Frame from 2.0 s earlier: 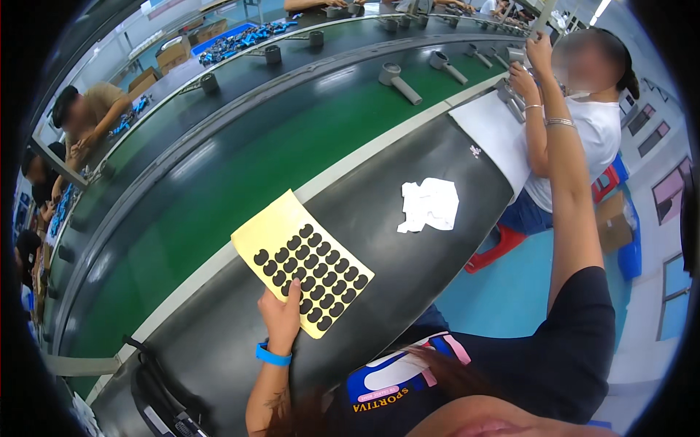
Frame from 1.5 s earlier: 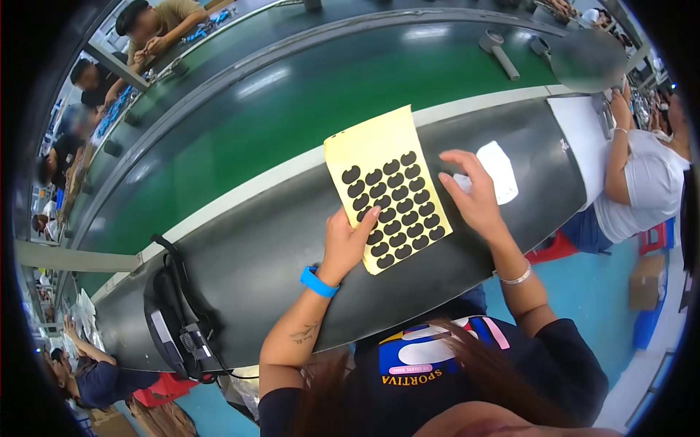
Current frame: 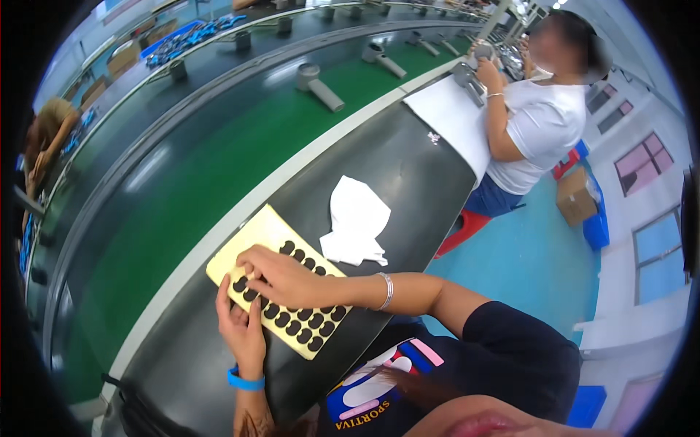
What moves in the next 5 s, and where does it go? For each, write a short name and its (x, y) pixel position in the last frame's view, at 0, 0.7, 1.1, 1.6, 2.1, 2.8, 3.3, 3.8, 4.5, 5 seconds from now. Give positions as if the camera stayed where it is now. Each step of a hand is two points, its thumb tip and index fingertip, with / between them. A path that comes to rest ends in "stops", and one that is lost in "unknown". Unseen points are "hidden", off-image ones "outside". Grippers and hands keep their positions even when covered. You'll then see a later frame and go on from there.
gray handheld fan: (317, 85) (317, 85) (317, 85) (317, 85) (282, 106) (281, 290) (276, 296) (283, 301) stops
black oval sticker: (241, 284) (261, 219) (311, 165) (360, 119) (365, 120) (327, 280) (321, 273) (325, 278) (320, 286) (319, 287)
left hand: (256, 299)/(226, 274) (260, 296)/(230, 270) (255, 300)/(225, 275) (280, 143)/(297, 122) (273, 141)/(285, 121) (297, 292)/(302, 263) (309, 291)/(287, 259) (326, 300)/(301, 265) stops
right hand: (251, 283)/(247, 271) (276, 214)/(274, 207) (320, 109)/(337, 80) (368, 124)/(369, 116) (376, 126)/(376, 121) (342, 272)/(346, 237) (339, 267)/(334, 242) (341, 273)/(339, 261) (337, 277)/(339, 248) (336, 279)/(340, 253)

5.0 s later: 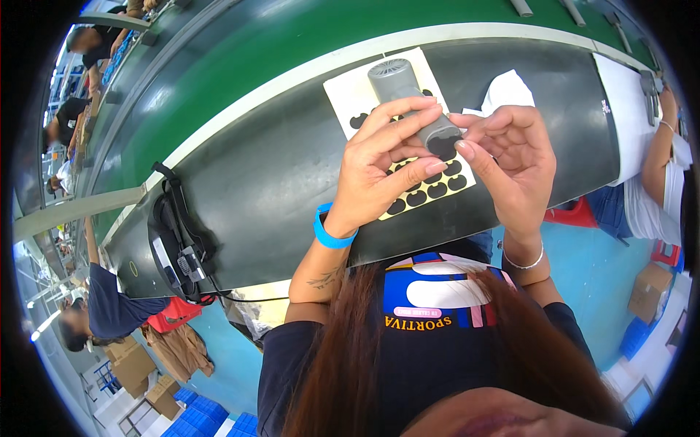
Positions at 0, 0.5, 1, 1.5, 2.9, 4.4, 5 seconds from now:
gray handheld fan: (409, 103) (412, 102) (416, 99) (420, 95) outside (242, 19) (242, 19)
gray handheld fan: (522, 7) (522, 7) (522, 7) (522, 7) (522, 7) outside (378, 104)
black oval sticker: hidden hidden hidden hidden (419, 101) outside (470, 89)
left hand: (438, 164)/(438, 111) (438, 163)/(439, 112) (437, 159)/(437, 111) (433, 152)/(435, 109) (344, 1)/outside (420, 145)/(410, 86) (416, 134)/(427, 108)
right hand: (465, 146)/(485, 121) (465, 145)/(486, 124) (462, 146)/(482, 124) (458, 145)/(479, 124) (475, 75)/(480, 59) (425, 9)/outside (455, 141)/(484, 105)

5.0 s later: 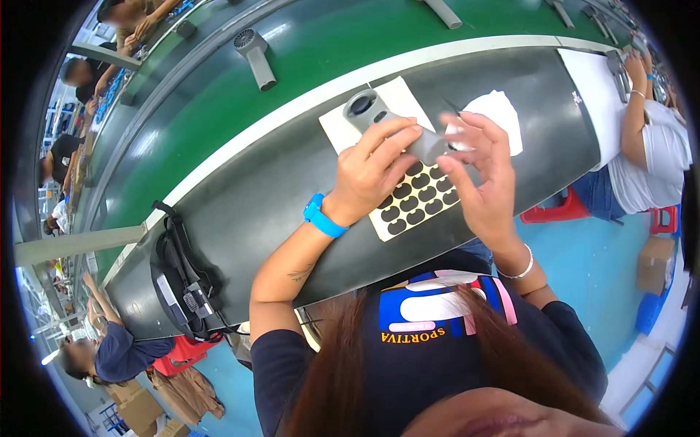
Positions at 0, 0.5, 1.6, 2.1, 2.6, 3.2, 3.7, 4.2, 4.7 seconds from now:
gray handheld fan: (386, 123) (375, 115) (361, 156) (366, 155) (367, 153) (367, 155) (368, 152) (371, 105) outside
gray handheld fan: (441, 11) (441, 11) (441, 11) (441, 11) (441, 11) (441, 11) (441, 11) (441, 11) (296, 39)
black oval sticker: (452, 107) (457, 130) (404, 180) (402, 181) (402, 180) (404, 181) (405, 182) hidden hidden
left hand: (408, 155)/(417, 129) (386, 144)/(374, 98) (395, 200)/(391, 158) (394, 196)/(392, 158) (394, 195)/(393, 160) (397, 196)/(395, 164) (397, 193)/(395, 164) (390, 175)/(395, 149) (326, 76)/(307, 54)
right hand: (445, 156)/(466, 119) (470, 145)/(471, 133) (420, 180)/(436, 148) (423, 179)/(440, 149) (421, 179)/(440, 153) (422, 181)/(437, 152) (424, 179)/(436, 149) (403, 155)/(378, 131) (383, 29)/(383, 14)

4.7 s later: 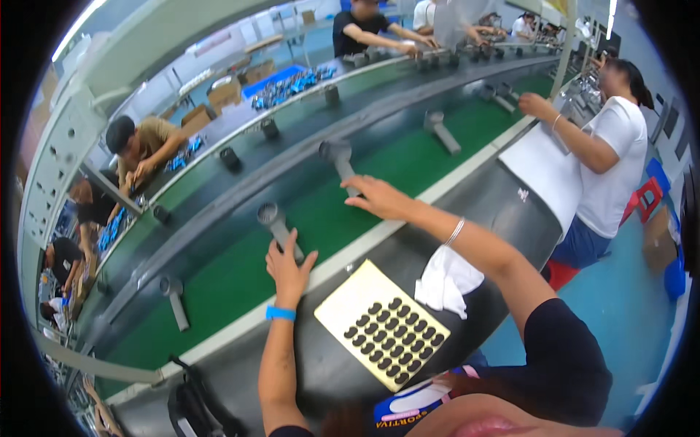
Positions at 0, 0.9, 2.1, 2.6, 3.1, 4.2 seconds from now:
gray handheld fan: (341, 164) (267, 217) stops
gray handheld fan: (278, 227) (310, 279) (256, 308) (267, 338) (313, 343) (307, 358)
left hand: (309, 255)/(289, 236) (262, 287)/(249, 271) (177, 369)/(170, 333) (195, 375)/(183, 350) (271, 349)/(248, 329) (358, 344)/(341, 324)

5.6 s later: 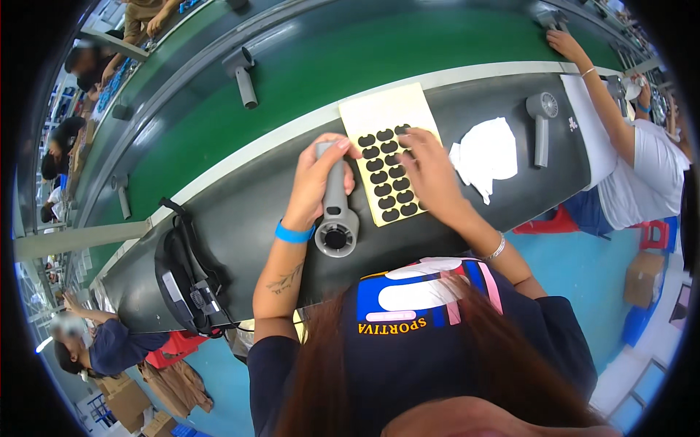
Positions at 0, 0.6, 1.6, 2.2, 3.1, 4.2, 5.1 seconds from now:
gray handheld fan: (335, 204) (373, 157) (412, 124) (421, 118) (432, 114) (440, 116) (371, 28)
black oval sticker: (402, 131) (412, 137) (431, 172) (435, 170) (438, 166) (442, 167) hidden
left hand: (344, 141)/(349, 146) (377, 120)/(389, 123) (417, 191)/(423, 153) (429, 193)/(430, 152) (432, 190)/(435, 150) (430, 177)/(435, 154) (373, 122)/(367, 106)
right hand: (403, 157)/(403, 139) (407, 140)/(408, 136) (446, 176)/(463, 153) (450, 175)/(465, 151) (451, 173)/(468, 150) (455, 165)/(469, 141) (391, 55)/(371, 46)

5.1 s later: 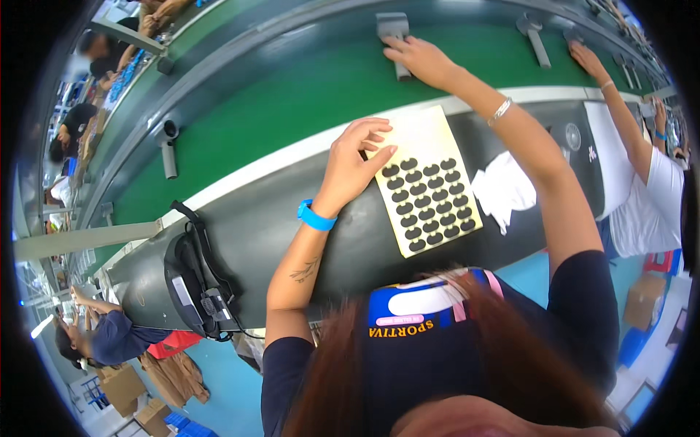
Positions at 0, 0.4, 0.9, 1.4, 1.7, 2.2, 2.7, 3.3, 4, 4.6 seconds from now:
gray handheld fan: (534, 38) (534, 38) (534, 38) (511, 33) (509, 48) (446, 184) (428, 203) (455, 173) (469, 160) (471, 153)
black oval sticker: (409, 164) (409, 164) (421, 170) (507, 84) (542, 48) (477, 152) (451, 208) (447, 193) stops
left hand: (391, 146)/(385, 126) (413, 201)/(403, 153) (414, 207)/(400, 159) (417, 213)/(405, 164) (417, 210)/(404, 163) (445, 214)/(455, 184) (415, 202)/(426, 171) (440, 214)/(434, 171) (438, 209)/(437, 171) (436, 204)/(435, 171)
right hand: (413, 64)/(392, 54) (420, 160)/(421, 155) (420, 169)/(421, 167) (508, 54)/(527, 40) (529, 70)/(543, 56) (463, 214)/(480, 164) (465, 204)/(472, 181) (462, 197)/(484, 159) stops

